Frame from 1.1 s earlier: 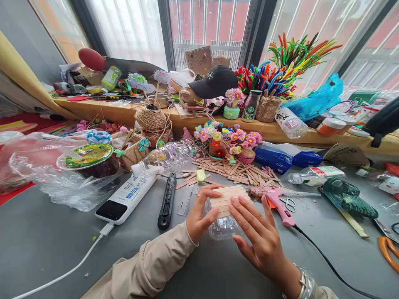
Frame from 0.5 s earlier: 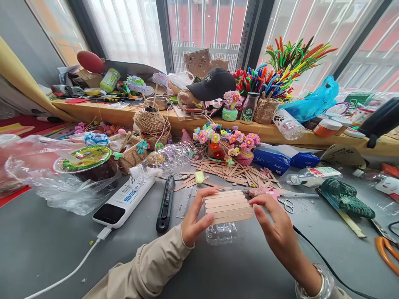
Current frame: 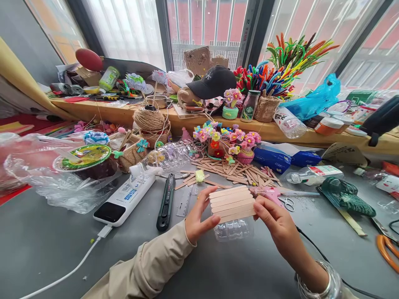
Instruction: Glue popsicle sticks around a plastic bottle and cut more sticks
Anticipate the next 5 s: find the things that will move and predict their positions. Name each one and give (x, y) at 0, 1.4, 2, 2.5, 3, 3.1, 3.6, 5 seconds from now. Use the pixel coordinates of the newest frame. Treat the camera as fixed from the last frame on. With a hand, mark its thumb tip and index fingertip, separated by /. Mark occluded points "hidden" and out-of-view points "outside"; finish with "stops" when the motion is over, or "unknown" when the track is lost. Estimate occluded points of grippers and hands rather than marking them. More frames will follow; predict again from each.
clear plastic bottle section covered with popsicle sticks: (232, 210) (233, 206) (218, 198) (199, 176) (200, 178) (201, 178) (201, 179) (192, 178)
left hand: (217, 219)/(217, 189) (227, 234)/(214, 185) (211, 207)/(204, 179) (182, 178)/(194, 178) (175, 179)/(195, 178) (176, 180)/(195, 178) (179, 179)/(195, 179) (171, 178)/(191, 172)
right hand: (254, 206)/(257, 220) (245, 223)/(238, 219) (244, 230)/(240, 214) (265, 196)/(266, 196) (238, 178)/(238, 179) (232, 178)/(234, 176) (226, 179)/(226, 174) (243, 175)/(241, 174)

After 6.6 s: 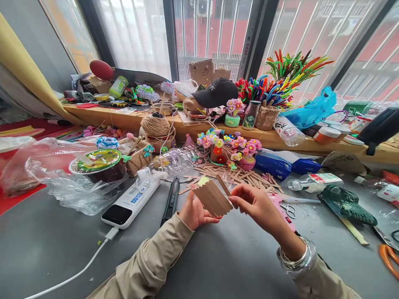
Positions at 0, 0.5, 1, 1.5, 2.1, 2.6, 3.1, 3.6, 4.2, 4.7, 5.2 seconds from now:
clear plastic bottle section covered with popsicle sticks: (213, 198) (215, 197) (215, 196) (217, 199) (220, 204) (220, 204) (219, 201) (218, 194) stops
wooden popsicle stick: (224, 186) (227, 194) (240, 184) (234, 205) (236, 207) (232, 202) (229, 201) stops
left hand: (196, 185)/(217, 190) (215, 202)/(215, 191) (210, 197)/(217, 194) (212, 200)/(222, 199) (216, 205)/(224, 201) (215, 205)/(224, 201) (210, 203)/(221, 194) (222, 215)/(213, 187) (223, 219)/(209, 188) (222, 220)/(211, 188) (223, 222)/(212, 184)
right hand: (230, 198)/(232, 199) (230, 202)/(232, 201) (239, 196)/(238, 193) (236, 207)/(232, 189) (238, 207)/(230, 188) (233, 211)/(230, 179) (229, 211)/(227, 177) (226, 205)/(233, 175) (226, 208)/(233, 177) stops

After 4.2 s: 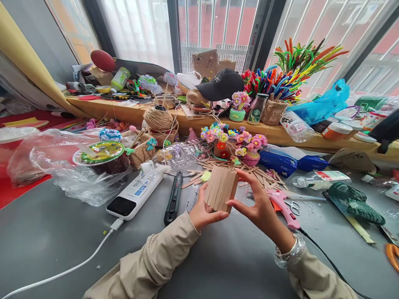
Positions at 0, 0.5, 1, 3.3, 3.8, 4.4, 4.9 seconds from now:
clear plastic bottle section covered with popsicle sticks: (222, 190) (223, 190) (223, 191) (222, 203) (224, 204) (224, 193) (222, 185)
wooden popsicle stick: (233, 193) (233, 193) (233, 194) (245, 222) (244, 214) (239, 199) (231, 186)
left hand: (227, 213)/(213, 182) (227, 214)/(214, 183) (228, 216)/(215, 179) (225, 227)/(194, 185) (215, 214)/(197, 200) (225, 213)/(201, 175) (226, 201)/(215, 181)
right hand: (230, 202)/(239, 172) (230, 203)/(238, 172) (229, 203)/(238, 174) (242, 223)/(240, 205) (247, 214)/(240, 182) (245, 204)/(244, 176) (228, 210)/(238, 169)

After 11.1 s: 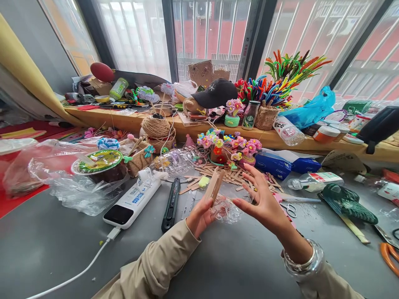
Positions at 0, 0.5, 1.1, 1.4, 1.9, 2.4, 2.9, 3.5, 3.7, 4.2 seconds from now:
clear plastic bottle section covered with popsicle sticks: (219, 197) (220, 197) (212, 189) (193, 178) (198, 178) (201, 181) (209, 189) stops
wooden popsicle stick: (218, 187) (221, 187) (252, 181) (228, 174) hidden hidden hidden hidden hidden hidden
wooden popsicle stick: (224, 198) (224, 198) (224, 198) (224, 198) (223, 197) (232, 180) (220, 187) (213, 193) (212, 194) (222, 187)
left hand: (212, 200)/(220, 191) (214, 200)/(218, 191) (211, 194)/(206, 186) (187, 183)/(187, 178) (191, 185)/(193, 180) (202, 190)/(195, 184) (215, 198)/(202, 191) (218, 200)/(205, 192) (217, 198)/(205, 191) (214, 197)/(203, 186)
right hand: (235, 199)/(246, 166) (237, 196)/(239, 173) (262, 178)/(261, 179) (238, 190)/(237, 179) (232, 201)/(226, 203) (234, 193)/(232, 191) (227, 197)/(227, 199) (230, 199)/(231, 190) (229, 199)/(229, 198) (225, 200)/(226, 204)

